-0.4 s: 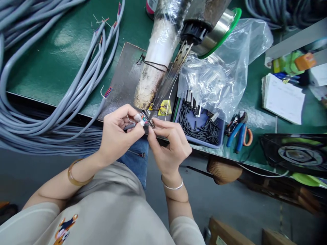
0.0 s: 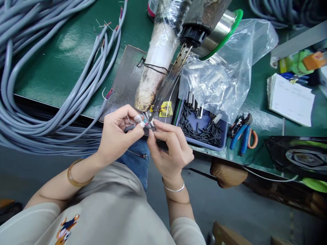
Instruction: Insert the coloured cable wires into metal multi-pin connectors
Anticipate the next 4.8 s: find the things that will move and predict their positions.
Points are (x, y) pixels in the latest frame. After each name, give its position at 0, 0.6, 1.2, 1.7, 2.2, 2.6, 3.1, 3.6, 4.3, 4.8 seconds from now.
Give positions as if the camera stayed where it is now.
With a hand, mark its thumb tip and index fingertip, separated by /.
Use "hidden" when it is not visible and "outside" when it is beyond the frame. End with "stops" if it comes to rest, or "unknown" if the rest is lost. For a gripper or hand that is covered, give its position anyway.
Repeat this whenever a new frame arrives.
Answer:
grey cable with metal connector attached: (143, 122) (146, 158) (138, 164) (135, 160) (144, 151) (144, 150) (138, 154) (140, 149) (139, 139) (138, 131)
strand of silver solder wire: (170, 101) (185, 125) hidden hidden (175, 116) (175, 116) (175, 116) (175, 116) (175, 116) (180, 120)
left hand: (147, 125)/(140, 125) (147, 163)/(151, 145) (138, 171)/(150, 144) (139, 162)/(133, 157) (149, 153)/(143, 148) (151, 157)/(143, 147) (140, 157)/(143, 144) (141, 142)/(143, 144) (143, 151)/(139, 148) (144, 138)/(136, 135)
right hand: (151, 132)/(150, 136) (151, 160)/(145, 155) (135, 158)/(134, 164) (213, 129)/(206, 136) (197, 123)/(196, 124) (160, 142)/(156, 146) (138, 152)/(139, 155) (184, 154)/(172, 144) (153, 141)/(154, 145) (189, 152)/(202, 147)

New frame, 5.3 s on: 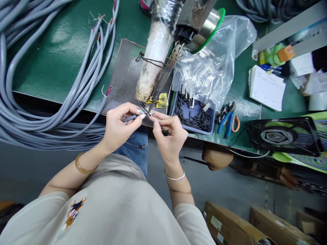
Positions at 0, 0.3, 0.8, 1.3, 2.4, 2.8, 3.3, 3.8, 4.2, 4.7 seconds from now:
grey cable with metal connector attached: (142, 114) (142, 113) (141, 113) (141, 111) (140, 115) (143, 121) (143, 127) (142, 119) (141, 111) (141, 111)
strand of silver solder wire: (169, 95) (170, 94) (169, 93) (169, 90) (168, 91) (167, 94) (166, 99) (173, 106) (166, 93) (166, 91)
left hand: (145, 116)/(142, 118) (146, 114)/(141, 116) (146, 115)/(142, 115) (146, 115)/(142, 113) (145, 118)/(142, 120) (146, 123)/(141, 123) (147, 132)/(141, 132) (140, 125)/(139, 126) (143, 115)/(140, 115) (145, 111)/(141, 111)
right hand: (154, 122)/(156, 126) (153, 120)/(156, 124) (153, 119)/(153, 123) (152, 116)/(152, 121) (152, 120)/(151, 124) (154, 122)/(154, 128) (152, 125)/(152, 128) (166, 136)/(162, 129) (151, 121)/(149, 125) (153, 119)/(150, 123)

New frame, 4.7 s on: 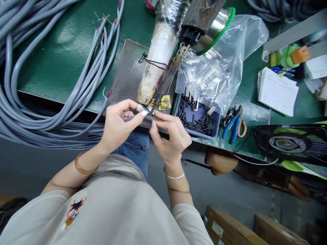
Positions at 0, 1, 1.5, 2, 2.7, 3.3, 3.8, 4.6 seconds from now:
grey cable with metal connector attached: (143, 112) (142, 117) (145, 144) (123, 137) (123, 137) (123, 137) hidden hidden
grey cable with coloured wire ends: (106, 101) (106, 101) (106, 101) (106, 102) (121, 129) (134, 133) (139, 138) (142, 137)
strand of silver solder wire: (168, 94) (168, 96) (181, 114) (189, 124) (176, 117) (168, 112) stops
left hand: (147, 113)/(142, 114) (144, 120)/(144, 122) (144, 150)/(145, 152) (108, 107)/(105, 106) (129, 134)/(127, 122) (140, 137)/(137, 134) (141, 142)/(144, 140) (146, 143)/(143, 143)
right hand: (154, 122)/(151, 126) (151, 124)/(150, 128) (177, 139)/(172, 136) (169, 170)/(157, 155) (167, 141)/(160, 142) (141, 132)/(139, 135) (147, 137)/(142, 139) (154, 140)/(152, 126)

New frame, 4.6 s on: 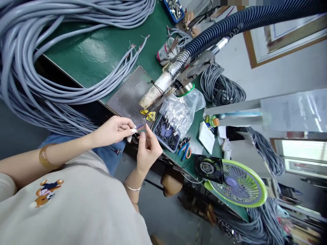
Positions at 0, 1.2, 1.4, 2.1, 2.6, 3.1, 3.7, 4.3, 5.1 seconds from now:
right hand: (143, 134)/(144, 125) (138, 132)/(137, 136) (138, 132)/(136, 133) (138, 132)/(137, 135) (137, 132)/(137, 133) (138, 132)/(135, 134) (138, 134)/(136, 135) (136, 134)/(135, 137) (152, 131)/(145, 142)

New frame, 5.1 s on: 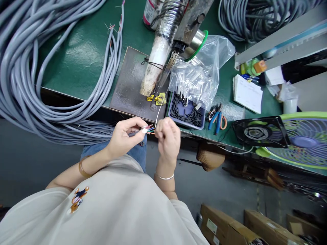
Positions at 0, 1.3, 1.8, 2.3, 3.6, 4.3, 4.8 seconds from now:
grey cable with coloured wire ends: (145, 130) (139, 124) (134, 119) (141, 131) (126, 131) (135, 127) (137, 126)
metal multi-pin connector: hidden hidden hidden hidden hidden (197, 105) (206, 105)
left hand: (146, 131)/(146, 134) (145, 124)/(138, 126) (141, 122)/(134, 121) (144, 130)/(142, 130) (131, 131)/(126, 129) (141, 127)/(135, 128) (144, 126)/(137, 128)
right hand: (164, 120)/(160, 133) (153, 130)/(151, 133) unknown

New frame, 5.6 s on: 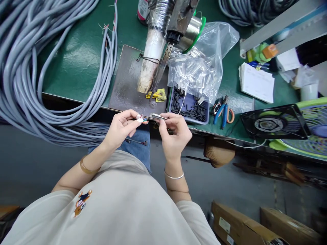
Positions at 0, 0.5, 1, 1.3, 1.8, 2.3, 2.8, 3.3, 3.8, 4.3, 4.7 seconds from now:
grey cable with coloured wire ends: (140, 119) (144, 113) (145, 108) stops
metal multi-pin connector: (158, 117) (153, 111) (153, 106) (153, 105) (152, 107) (152, 106) (152, 105) (153, 105) (152, 108) (152, 105) (151, 107)
left hand: (145, 121)/(141, 122) (149, 113)/(145, 116) (150, 109)/(145, 111) (149, 109)/(145, 110) (148, 110)/(144, 111) (147, 110)/(143, 110) (148, 107)/(142, 109) (148, 106)/(143, 108) (148, 110)/(143, 111) (148, 108)/(144, 109) (147, 111)/(142, 111)
right hand: (161, 121)/(162, 124) (156, 121)/(156, 125) (156, 114)/(156, 119) (155, 112)/(155, 117) (155, 115)/(154, 118) (154, 114)/(155, 119) (154, 112)/(154, 117) (154, 111)/(154, 115) (153, 114)/(152, 117) (153, 110)/(153, 114) (153, 113)/(152, 117)

